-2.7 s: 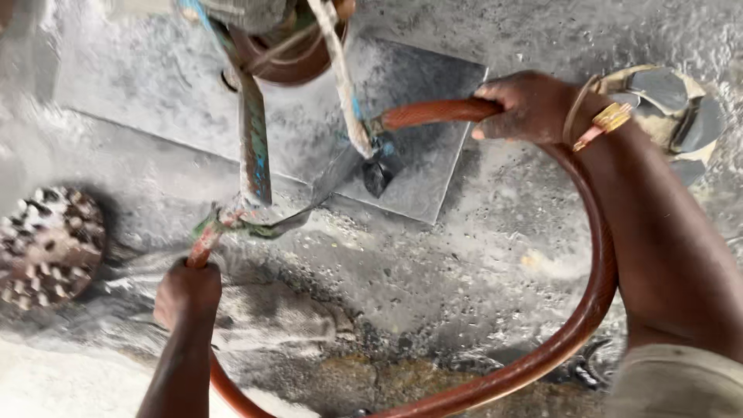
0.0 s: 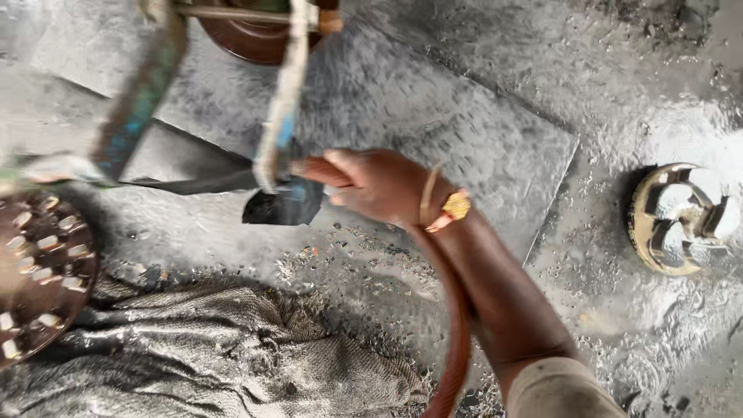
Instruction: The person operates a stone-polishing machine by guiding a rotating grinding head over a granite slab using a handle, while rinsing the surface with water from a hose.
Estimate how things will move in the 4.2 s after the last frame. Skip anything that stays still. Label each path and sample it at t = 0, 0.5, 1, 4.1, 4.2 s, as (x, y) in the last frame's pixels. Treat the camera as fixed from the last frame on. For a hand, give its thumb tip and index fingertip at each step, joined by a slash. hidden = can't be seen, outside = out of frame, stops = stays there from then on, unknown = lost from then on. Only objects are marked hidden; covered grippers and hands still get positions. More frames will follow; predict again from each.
stone-polishing machine with orange loop handle: (203, 176) (304, 204) (341, 214) outside (73, 117)
right hand: (331, 194)/(326, 161) (441, 202)/(432, 157) (477, 216)/(460, 190) (148, 169)/(176, 153) (168, 167)/(200, 148)

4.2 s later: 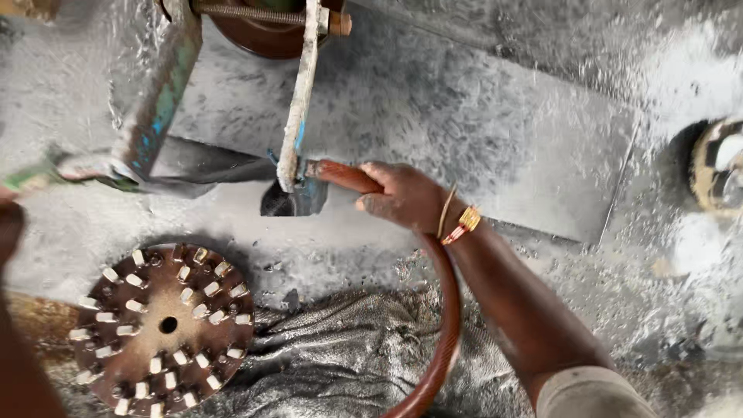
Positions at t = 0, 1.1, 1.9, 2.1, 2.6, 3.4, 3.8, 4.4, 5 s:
stone-polishing machine with orange loop handle: (221, 172) (299, 187) (415, 192) (443, 194) (497, 233) (583, 313) (621, 306) (667, 321) (689, 324)
left hand: (17, 205)/(18, 203) (110, 227)/(92, 239) (266, 263)/(257, 260) (306, 272)/(297, 267) (373, 320)/(360, 311) outside outside outside outside
right hand: (358, 208)/(362, 184) (445, 190)/(440, 169) (582, 204)/(588, 197) (618, 214)/(629, 206) (685, 288)/(697, 282) outside outside outside outside

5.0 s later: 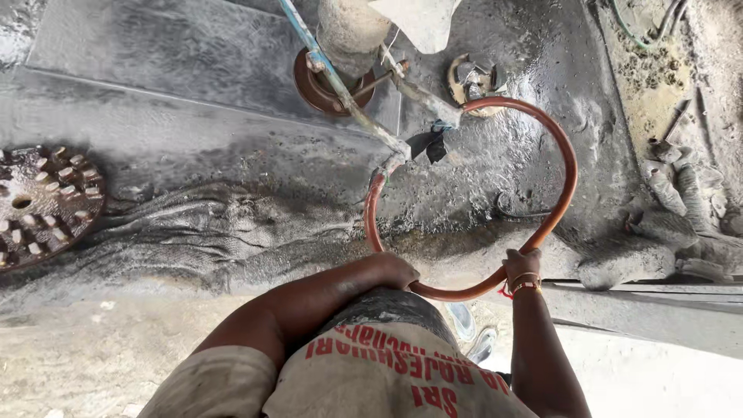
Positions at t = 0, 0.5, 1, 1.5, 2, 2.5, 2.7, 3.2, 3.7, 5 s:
stone-polishing machine with orange loop handle: (425, 140) (430, 155) (435, 157) (455, 151) (468, 153) (486, 154) (488, 157) (494, 161) (494, 164) (446, 180)
left hand: (407, 296)/(409, 287) (408, 304)/(410, 299) (418, 296)/(414, 290) (458, 273)/(440, 274) (471, 268)/(453, 270) (488, 274)/(472, 274) (492, 276)/(476, 276) (500, 284)/(487, 284) (497, 288)/(484, 287) (423, 311)/(416, 306)
right hand: (507, 248)/(522, 247) (510, 268)/(526, 267) (528, 247)/(533, 249) (559, 199)/(560, 202) (569, 206)/(572, 204) (584, 208)/(588, 208) (587, 212)/(591, 212) (596, 219)/(601, 217) (595, 224)/(599, 222) (550, 259)/(555, 258)

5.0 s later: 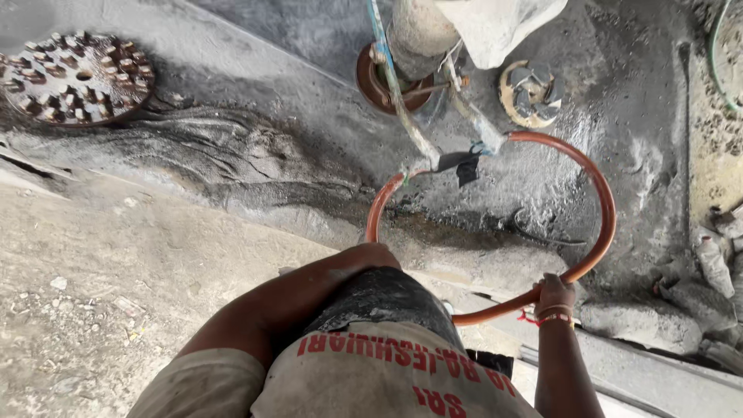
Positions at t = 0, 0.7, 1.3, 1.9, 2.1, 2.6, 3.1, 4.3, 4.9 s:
stone-polishing machine with orange loop handle: (457, 159) (437, 153) (405, 141) (373, 128) (366, 124) (377, 118) (432, 111) (477, 120) (462, 129)
left hand: (395, 277)/(391, 272) (363, 266)/(363, 262) (320, 253)/(325, 251) (282, 242)/(290, 239) (276, 235)/(284, 232) (294, 232)/(304, 229) (370, 226)/(379, 222) (417, 232)/(428, 231) (401, 247)/(417, 248)
right hand: (546, 272)/(552, 273) (523, 270)/(527, 272) (488, 271)/(493, 274) (446, 267)/(451, 272) (437, 264)/(441, 268) (452, 247)/(456, 251) (512, 224)/(515, 227) (558, 233)/(562, 236) (462, 233)/(480, 213)

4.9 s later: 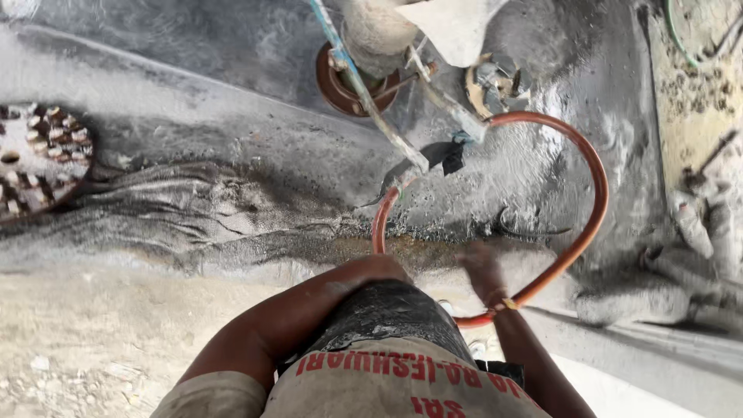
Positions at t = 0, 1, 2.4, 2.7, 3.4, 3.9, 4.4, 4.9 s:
stone-polishing machine with orange loop handle: (443, 151) (502, 105) (484, 70) (474, 70) (433, 65) (382, 75) (336, 74) (320, 90)
left hand: (399, 283)/(414, 280) (297, 240)/(272, 226) (300, 234)/(273, 223) (301, 235)/(274, 222) (305, 238)/(277, 224) (353, 221)/(366, 229) (267, 216)/(289, 229) (228, 188)/(208, 192)
right hand: (458, 259)/(473, 234) (461, 211)/(459, 202) (446, 173)/(445, 168) (430, 172)/(430, 167) (374, 160)/(374, 155) (291, 147)/(299, 148) (413, 35)/(424, 38) (398, 57)/(417, 60)

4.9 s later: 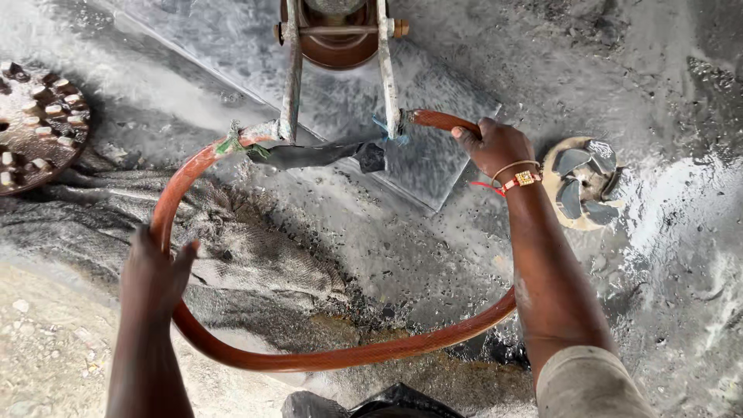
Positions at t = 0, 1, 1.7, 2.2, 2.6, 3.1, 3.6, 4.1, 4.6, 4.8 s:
stone-polishing machine with orange loop handle: (337, 149) (385, 188) (427, 192) (449, 181) (444, 166) (396, 144) (318, 129) (330, 130) (361, 128) (368, 129)
left hand: (183, 243)/(161, 238) (241, 244)/(234, 250) (292, 251)/(283, 250) (319, 239)/(310, 231) (311, 214)/(307, 217) (250, 173)/(243, 187) (165, 152)/(156, 159) (183, 146)/(167, 164) (220, 155)/(206, 175) (225, 167)/(213, 183)
right hand: (454, 130)/(481, 137) (502, 178)/(525, 180) (535, 170)/(553, 168) (554, 146)/(572, 146) (552, 130)/(574, 132) (507, 120)/(528, 122) (439, 118)/(465, 123) (451, 113)/(475, 117) (479, 120)/(502, 121) (485, 121)/(507, 123)

